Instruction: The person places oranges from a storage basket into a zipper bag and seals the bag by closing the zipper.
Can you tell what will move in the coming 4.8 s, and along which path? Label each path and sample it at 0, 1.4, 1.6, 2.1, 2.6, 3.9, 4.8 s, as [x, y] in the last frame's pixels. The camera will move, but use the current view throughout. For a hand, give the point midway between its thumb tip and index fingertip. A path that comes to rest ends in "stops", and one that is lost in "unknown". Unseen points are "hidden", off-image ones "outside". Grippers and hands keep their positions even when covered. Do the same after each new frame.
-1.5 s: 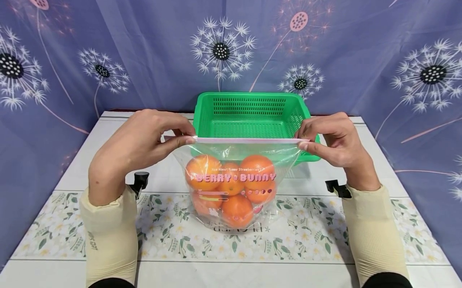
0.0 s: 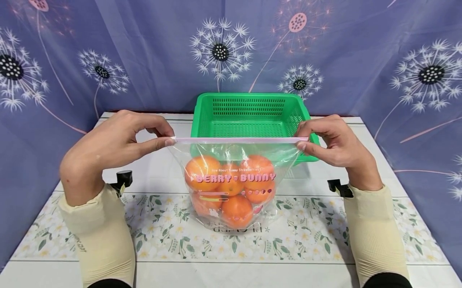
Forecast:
clear zipper bag of oranges: [232, 183] [233, 181] [232, 180] [214, 179] [184, 166] [140, 138] [139, 139]
left hand: [174, 142] [180, 144] [178, 141] [154, 138] [122, 120] [99, 98] [107, 99]
right hand: [302, 147] [293, 157] [293, 155] [275, 154] [241, 138] [178, 113] [185, 105]

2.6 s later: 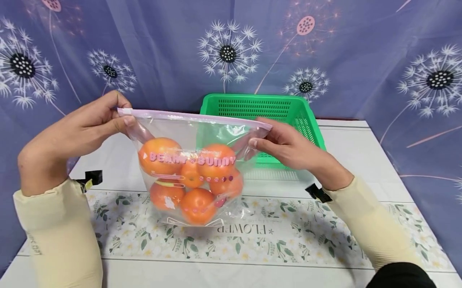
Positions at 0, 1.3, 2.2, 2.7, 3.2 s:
clear zipper bag of oranges: [192, 166] [147, 137] [146, 139] [149, 138] hidden
left hand: [132, 120] [108, 98] [115, 98] [120, 104] unknown
right hand: [249, 140] [185, 114] [192, 106] [199, 102] unknown

